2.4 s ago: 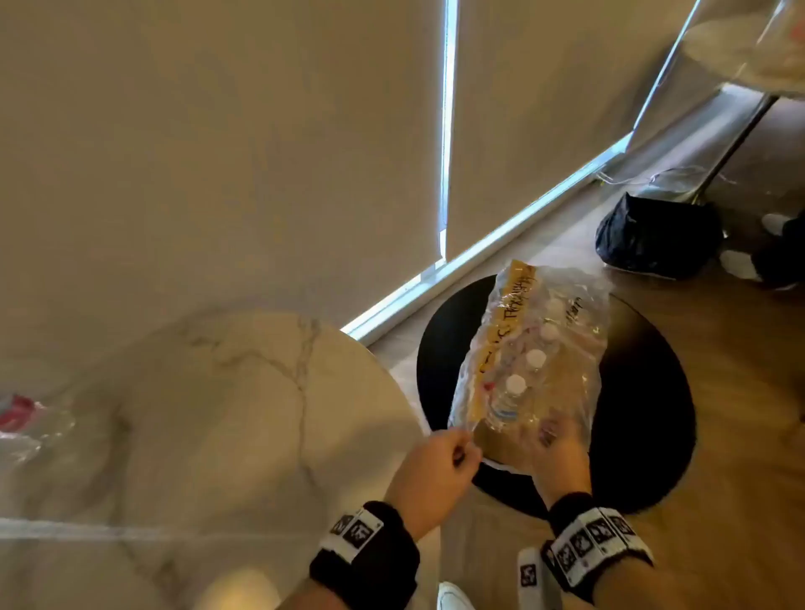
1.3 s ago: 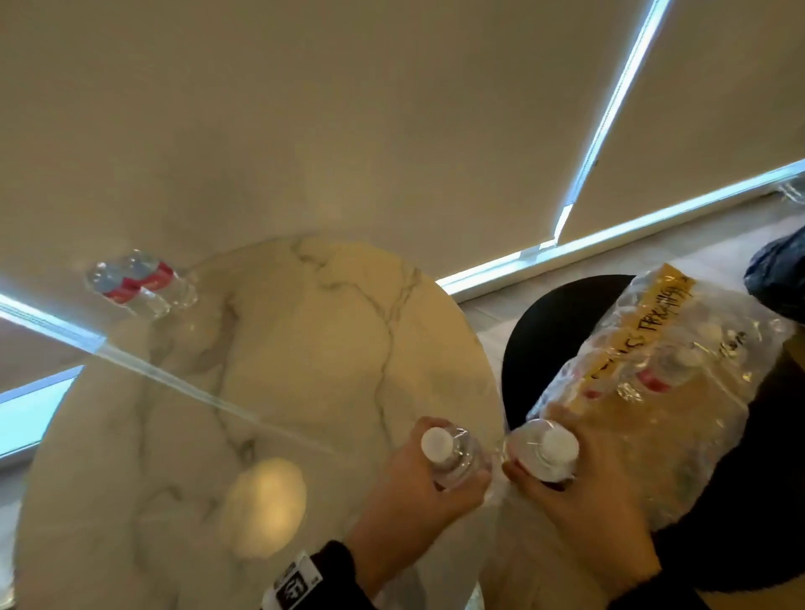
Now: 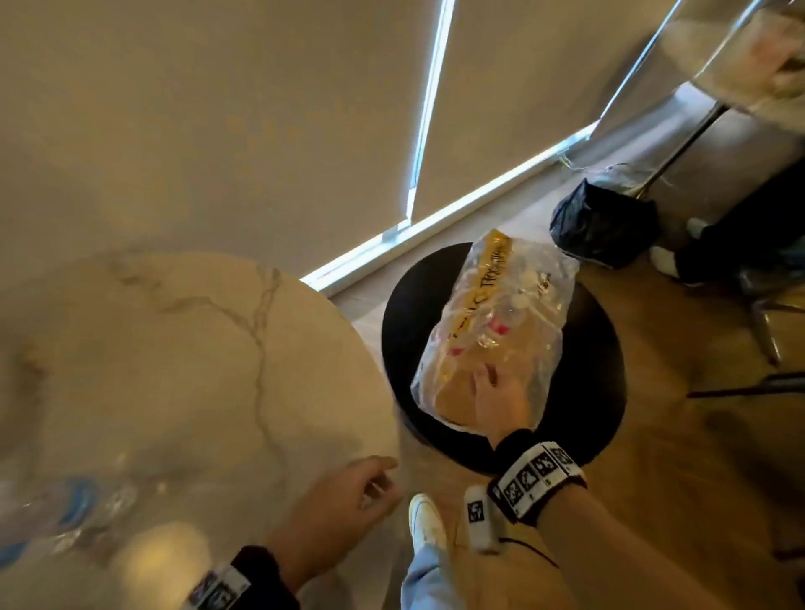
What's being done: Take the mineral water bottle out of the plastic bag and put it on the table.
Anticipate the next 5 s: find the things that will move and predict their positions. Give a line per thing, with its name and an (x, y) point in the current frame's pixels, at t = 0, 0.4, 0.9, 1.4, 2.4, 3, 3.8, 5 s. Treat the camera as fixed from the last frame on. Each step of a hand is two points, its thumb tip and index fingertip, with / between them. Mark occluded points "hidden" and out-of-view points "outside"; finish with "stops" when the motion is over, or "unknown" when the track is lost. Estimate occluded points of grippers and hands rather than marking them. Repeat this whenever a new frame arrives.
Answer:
small water bottle: hidden (457, 347) (480, 343) (226, 499) outside stops
small water bottle: hidden (513, 314) (512, 339) (285, 461) (80, 547) stops
small water bottle: hidden hidden hidden hidden hidden (483, 317) (320, 463) hidden
small water bottle: hidden hidden hidden hidden hidden (515, 301) (397, 419) hidden
left hand: (401, 491)/(398, 467) (487, 353)/(460, 349) (504, 357)/(484, 314) (269, 509)/(239, 485) (275, 558)/(264, 572) (501, 313)/(498, 312) (353, 475)/(317, 438) (410, 515)/(392, 525)
right hand: (480, 362)/(472, 373) (494, 316)/(499, 313) (497, 353)/(511, 327) (267, 502)/(277, 441) (421, 405)/(427, 386) (507, 300)/(516, 297) (374, 457)/(373, 408) (485, 365)/(490, 364)

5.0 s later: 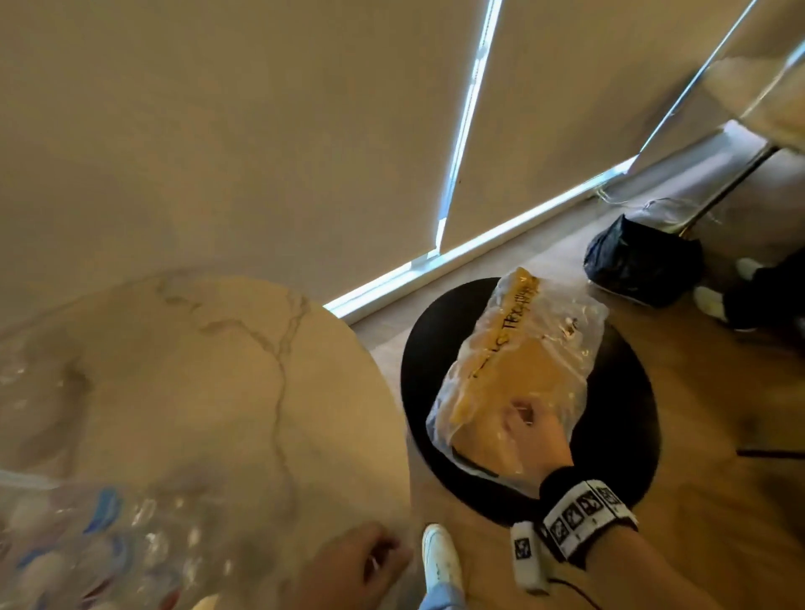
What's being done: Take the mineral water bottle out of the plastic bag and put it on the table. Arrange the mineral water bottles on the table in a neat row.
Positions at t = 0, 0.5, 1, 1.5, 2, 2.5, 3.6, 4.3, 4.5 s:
small water bottle: (21, 539) (21, 539) (21, 539) (21, 539) (21, 539) (21, 539) (3, 366) outside outside
small water bottle: (85, 512) (85, 512) (85, 512) (85, 512) (85, 512) (85, 512) (70, 332) (27, 318) (25, 317)
small water bottle: hidden hidden (524, 418) (410, 463) outside outside stops
small water bottle: hidden hidden (540, 338) (541, 417) outside outside stops
left hand: (415, 563)/(396, 571) (523, 354)/(513, 343) (541, 418)/(534, 384) (459, 474)/(423, 431) outside outside outside outside outside
right hand: (502, 409)/(508, 408) (519, 318)/(522, 317) (527, 363)/(520, 345) (538, 465)/(520, 404) outside/(217, 598) outside/(193, 586) (27, 316)/(34, 303) (14, 297)/outside (10, 303)/outside

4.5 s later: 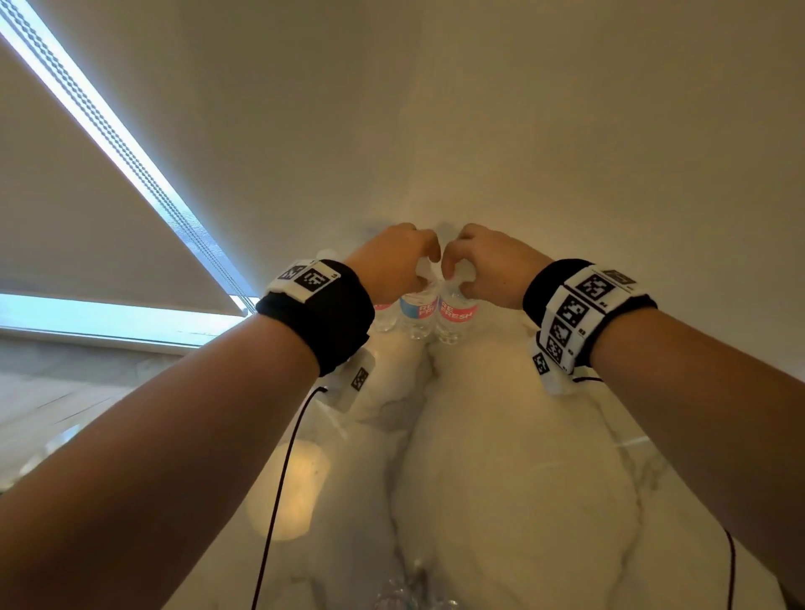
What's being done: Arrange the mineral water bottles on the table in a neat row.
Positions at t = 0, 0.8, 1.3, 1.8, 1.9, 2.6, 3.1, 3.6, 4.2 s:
small water bottle: outside outside (386, 593) (333, 341) (329, 334) (322, 333) (324, 325) stops
small water bottle: outside outside (446, 607) (384, 335) (374, 327) (368, 338) stops
small water bottle: outside outside outside outside outside outside outside (423, 438) (414, 347)
small water bottle: outside outside outside outside outside outside outside (476, 412) (454, 342)
left hand: (426, 282)/(432, 256) (428, 467)/(431, 449) outside/(397, 558) (338, 315)/(323, 307) (334, 305)/(319, 302) (322, 364)/(303, 318) outside (435, 418)/(430, 390) (423, 311)/(416, 299)
right hand: (465, 292)/(447, 278) (447, 504)/(443, 454) outside/(432, 602) (389, 322)/(377, 309) (381, 314)/(364, 305) (395, 436)/(380, 406) outside (488, 417)/(481, 392) (471, 331)/(447, 313)

